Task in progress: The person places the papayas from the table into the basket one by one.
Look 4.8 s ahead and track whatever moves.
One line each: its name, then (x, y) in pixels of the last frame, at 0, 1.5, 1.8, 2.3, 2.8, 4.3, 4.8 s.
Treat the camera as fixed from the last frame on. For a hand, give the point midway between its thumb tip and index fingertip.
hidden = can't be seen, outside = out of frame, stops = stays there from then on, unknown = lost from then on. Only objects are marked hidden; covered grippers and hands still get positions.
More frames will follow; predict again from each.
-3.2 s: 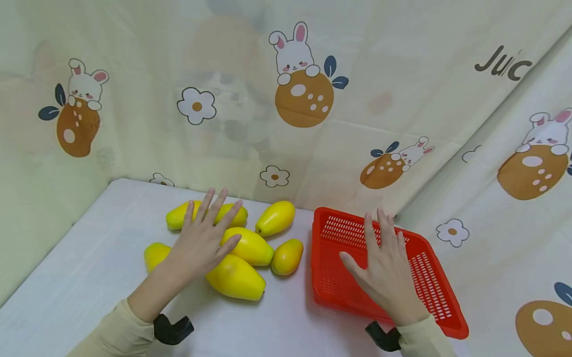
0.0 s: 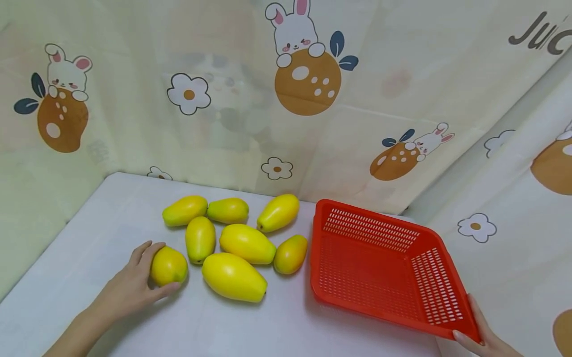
yellow papaya: (168, 268) (189, 238) (203, 233) (229, 234) (270, 247) (311, 254) (321, 263)
left hand: (184, 261) (205, 236) (218, 231) (246, 231) (285, 246) (321, 252) (331, 265)

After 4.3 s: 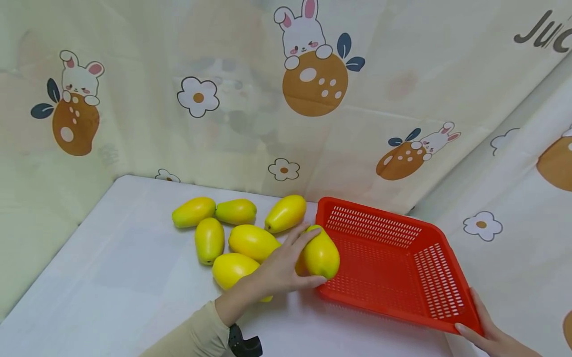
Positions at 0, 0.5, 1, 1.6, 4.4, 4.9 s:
yellow papaya: (320, 253) (330, 262) (341, 271) (356, 290) stops
left hand: (331, 251) (341, 263) (339, 259) (333, 251) (199, 197) (217, 208)

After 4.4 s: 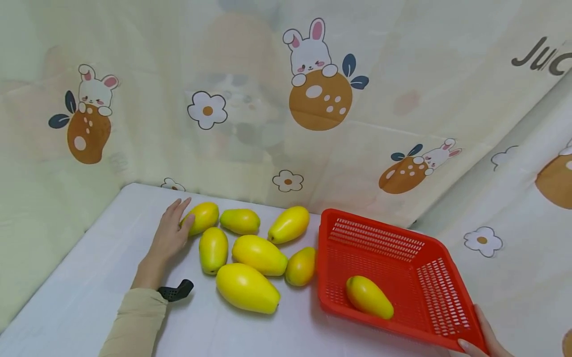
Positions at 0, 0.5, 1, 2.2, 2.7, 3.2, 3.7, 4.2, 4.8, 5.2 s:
yellow papaya: (200, 218) (204, 219) (198, 218) (184, 207) (194, 196) (216, 195) (238, 202) (273, 222) (298, 242) (312, 248)
left hand: (204, 206) (221, 217) (214, 213) (198, 201) (209, 190) (235, 192) (256, 200) (290, 222) (315, 243) (329, 251)

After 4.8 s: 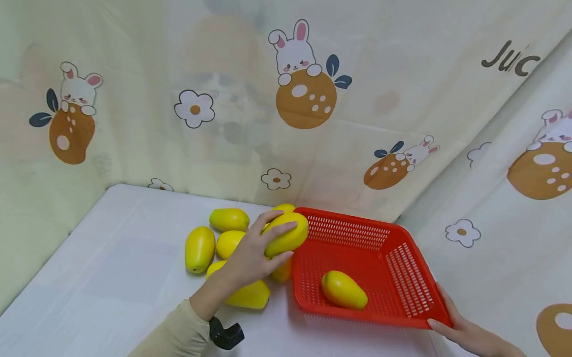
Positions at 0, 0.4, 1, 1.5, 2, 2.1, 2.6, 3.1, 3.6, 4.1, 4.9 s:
yellow papaya: (285, 234) (299, 239) (328, 255) (334, 267) (333, 271) (331, 273) (329, 276) (318, 283) stops
left hand: (303, 237) (317, 244) (344, 262) (351, 273) (352, 278) (350, 280) (345, 281) (339, 266) (296, 249) (234, 229) (224, 239)

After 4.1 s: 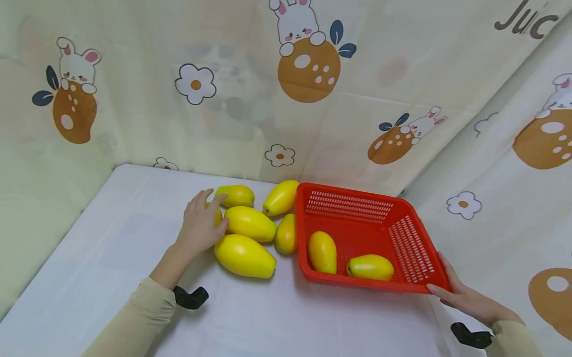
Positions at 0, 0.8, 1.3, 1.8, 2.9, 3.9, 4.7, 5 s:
yellow papaya: (210, 219) (210, 223) (209, 223) (208, 220) (234, 198) (284, 198) (318, 208) (326, 209)
left hand: (239, 207) (230, 217) (231, 218) (229, 217) (255, 198) (302, 201) (336, 212) (345, 214)

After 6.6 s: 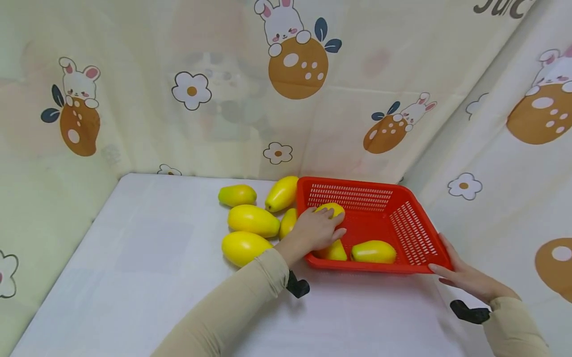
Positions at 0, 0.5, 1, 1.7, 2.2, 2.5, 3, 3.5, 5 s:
large yellow papaya: (250, 250) (250, 250) (250, 250) (250, 250) (250, 250) (250, 250) (247, 262) (250, 272) (252, 268)
left hand: (352, 223) (348, 208) (325, 200) (260, 176) (266, 201) (266, 207) (266, 217) (269, 220) (271, 221)

